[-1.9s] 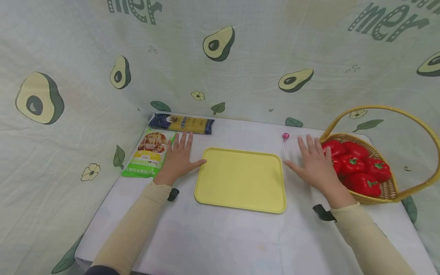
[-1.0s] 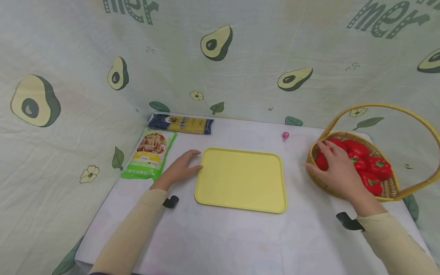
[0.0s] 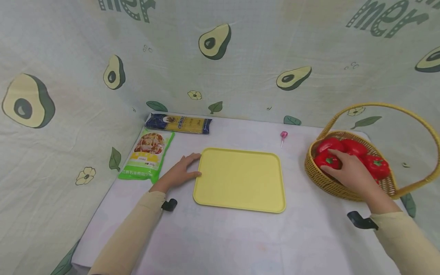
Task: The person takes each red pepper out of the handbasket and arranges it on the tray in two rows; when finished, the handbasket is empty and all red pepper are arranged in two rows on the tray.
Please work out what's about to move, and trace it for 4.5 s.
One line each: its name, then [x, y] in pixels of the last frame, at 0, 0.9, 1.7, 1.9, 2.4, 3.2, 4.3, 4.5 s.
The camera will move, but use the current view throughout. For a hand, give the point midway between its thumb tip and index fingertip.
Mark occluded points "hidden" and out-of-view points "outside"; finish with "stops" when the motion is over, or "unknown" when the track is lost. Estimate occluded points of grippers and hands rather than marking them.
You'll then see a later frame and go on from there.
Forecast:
red bell pepper: [328, 160] [328, 160] [330, 157] [330, 156] [327, 153] [310, 158] [280, 163] [273, 162]
right hand: [329, 161] [331, 161] [334, 156] [334, 155] [332, 152] [315, 157] [282, 162] [274, 162]

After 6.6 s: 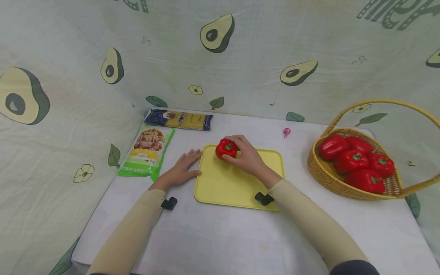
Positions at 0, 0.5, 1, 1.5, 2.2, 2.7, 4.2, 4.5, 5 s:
red bell pepper: [226, 150] [218, 147] [214, 147] stops
right hand: [224, 148] [216, 145] [213, 146] [211, 146] [213, 144] [218, 144] [255, 156] [262, 156] [280, 159]

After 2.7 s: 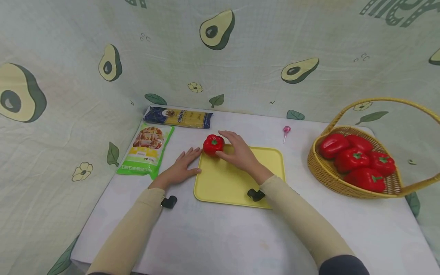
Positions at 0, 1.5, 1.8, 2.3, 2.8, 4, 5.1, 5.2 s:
right hand: [218, 143] [255, 154] [262, 155] [280, 158] [296, 158] [344, 163] [376, 173] [378, 175]

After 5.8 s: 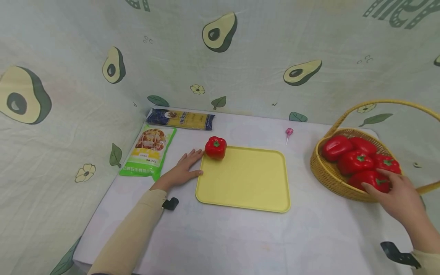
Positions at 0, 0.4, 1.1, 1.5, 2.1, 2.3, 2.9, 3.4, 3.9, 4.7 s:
red bell pepper: [370, 182] [372, 181] [376, 179] [377, 177] [377, 174] [377, 174] [374, 173] [366, 170] [359, 168] [338, 168]
right hand: [383, 180] [385, 179] [385, 174] [385, 170] [386, 169] [386, 168] [382, 166] [373, 163] [365, 161] [342, 164]

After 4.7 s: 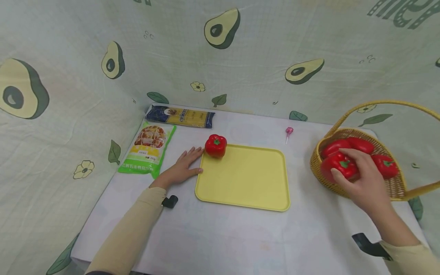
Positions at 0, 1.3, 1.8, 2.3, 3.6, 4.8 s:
red bell pepper: [339, 167] [302, 166] [289, 166] [279, 161] [250, 151] [245, 148]
right hand: [342, 164] [302, 165] [289, 164] [278, 159] [248, 148] [244, 145]

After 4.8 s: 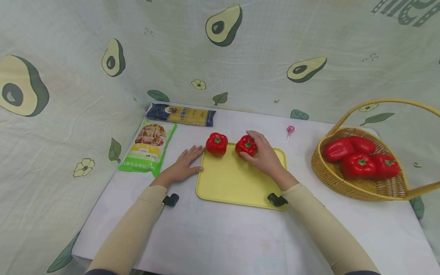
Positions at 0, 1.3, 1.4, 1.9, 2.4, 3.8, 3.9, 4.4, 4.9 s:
right hand: [245, 144] [254, 146] [256, 146] [263, 150] [274, 152] [333, 154] [337, 154] [354, 155] [362, 155]

